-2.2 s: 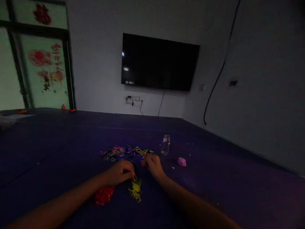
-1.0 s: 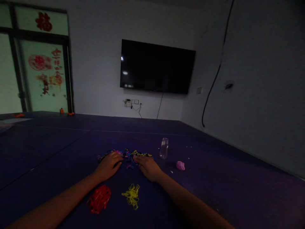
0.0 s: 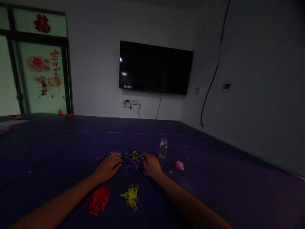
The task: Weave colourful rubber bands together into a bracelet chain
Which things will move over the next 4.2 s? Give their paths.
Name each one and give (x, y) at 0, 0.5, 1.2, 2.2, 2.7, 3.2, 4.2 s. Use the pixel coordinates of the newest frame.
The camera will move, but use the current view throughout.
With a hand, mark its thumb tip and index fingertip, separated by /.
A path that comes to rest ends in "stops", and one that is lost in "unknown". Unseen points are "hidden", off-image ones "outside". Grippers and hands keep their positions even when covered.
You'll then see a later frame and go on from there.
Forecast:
left hand: (120, 164)/(123, 164) (121, 165)/(124, 164) (122, 165)/(126, 164) (129, 174)/(125, 177) (126, 170)/(131, 168) (123, 166)/(129, 164) (121, 164)/(123, 166)
right hand: (143, 158)/(142, 153) (136, 165)/(130, 160) (136, 148)/(134, 148) (141, 159)/(138, 172) (135, 165)/(134, 172) (143, 158)/(143, 163) (140, 159)/(141, 164)

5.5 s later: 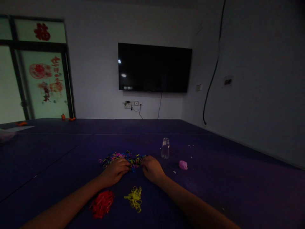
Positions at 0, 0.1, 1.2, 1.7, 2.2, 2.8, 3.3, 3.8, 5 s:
left hand: (127, 171)/(131, 172) (128, 172)/(132, 173) (125, 168)/(130, 167) (126, 168)/(130, 167) (126, 168)/(130, 167) (125, 168)/(129, 168) (127, 172)/(134, 169) stops
right hand: (145, 167)/(140, 167) (145, 167)/(140, 168) (143, 165)/(141, 169) (142, 164)/(138, 165) (142, 163)/(140, 165) (144, 162)/(141, 162) (139, 168)/(136, 170) stops

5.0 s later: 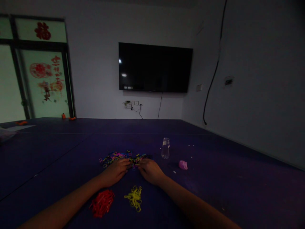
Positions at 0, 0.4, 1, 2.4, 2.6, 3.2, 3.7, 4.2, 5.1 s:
blue rubber band: hidden hidden hidden (132, 169) (135, 187) (136, 192) hidden hidden (137, 198)
left hand: (126, 171)/(135, 168) (125, 171)/(134, 168) (125, 171)/(132, 169) (131, 170)/(131, 174) (137, 181)/(135, 187) (127, 165)/(127, 167) stops
right hand: (139, 168)/(138, 172) (140, 168)/(139, 173) (140, 168)/(138, 172) (137, 168)/(138, 178) (138, 166)/(138, 176) (135, 169)/(137, 178) (139, 204)/(135, 194) (138, 200)/(136, 195) (139, 202)/(136, 197)

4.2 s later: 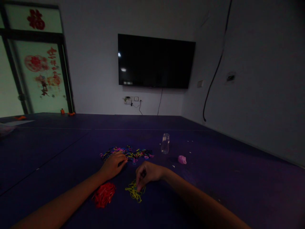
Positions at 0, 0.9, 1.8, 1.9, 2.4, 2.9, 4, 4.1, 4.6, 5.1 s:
left hand: (127, 160)/(128, 163) (127, 161)/(129, 163) (127, 161)/(129, 163) (127, 161)/(129, 163) (128, 161)/(129, 164) (127, 161)/(129, 163) (130, 167)/(133, 163) (129, 166)/(132, 162) stops
right hand: (138, 192)/(136, 187) (139, 194)/(136, 189) (138, 187)/(136, 185) (140, 191)/(137, 187) (140, 195)/(136, 189) (139, 188)/(137, 186) (150, 155)/(146, 153) (149, 156)/(144, 154) (140, 163)/(135, 162) (139, 165)/(134, 165)

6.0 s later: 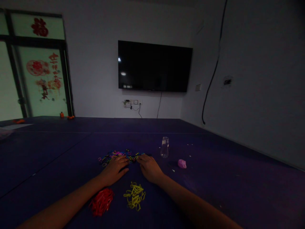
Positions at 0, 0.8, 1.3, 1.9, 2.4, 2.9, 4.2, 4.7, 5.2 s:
right hand: (142, 167)/(135, 162) (138, 169)/(132, 162) (142, 168)/(133, 165) (142, 170)/(134, 170) (142, 171)/(133, 171) (142, 171)/(132, 171) (143, 169)/(137, 169) (144, 169)/(138, 169) (140, 170)/(132, 167)

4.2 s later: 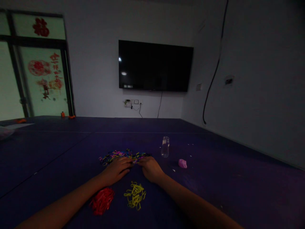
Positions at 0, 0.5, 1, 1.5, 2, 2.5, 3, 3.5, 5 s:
yellow rubber band: hidden hidden hidden hidden (137, 162) (139, 187) hidden hidden hidden
yellow rubber band: hidden hidden hidden hidden hidden (129, 163) (131, 171) (130, 165) hidden
left hand: (129, 171)/(134, 168) (128, 169)/(133, 168) (130, 172)/(136, 168) (129, 172)/(133, 171) (126, 168)/(133, 165) (127, 167)/(131, 167) (131, 166)/(131, 172) (130, 162)/(130, 171) (127, 166)/(131, 164)
right hand: (143, 168)/(137, 168) (144, 168)/(138, 169) (140, 170)/(132, 166) (141, 170)/(133, 167) (143, 169)/(134, 169) (140, 175)/(137, 183) (143, 167)/(139, 173) (144, 166)/(135, 163) (143, 163)/(139, 163)

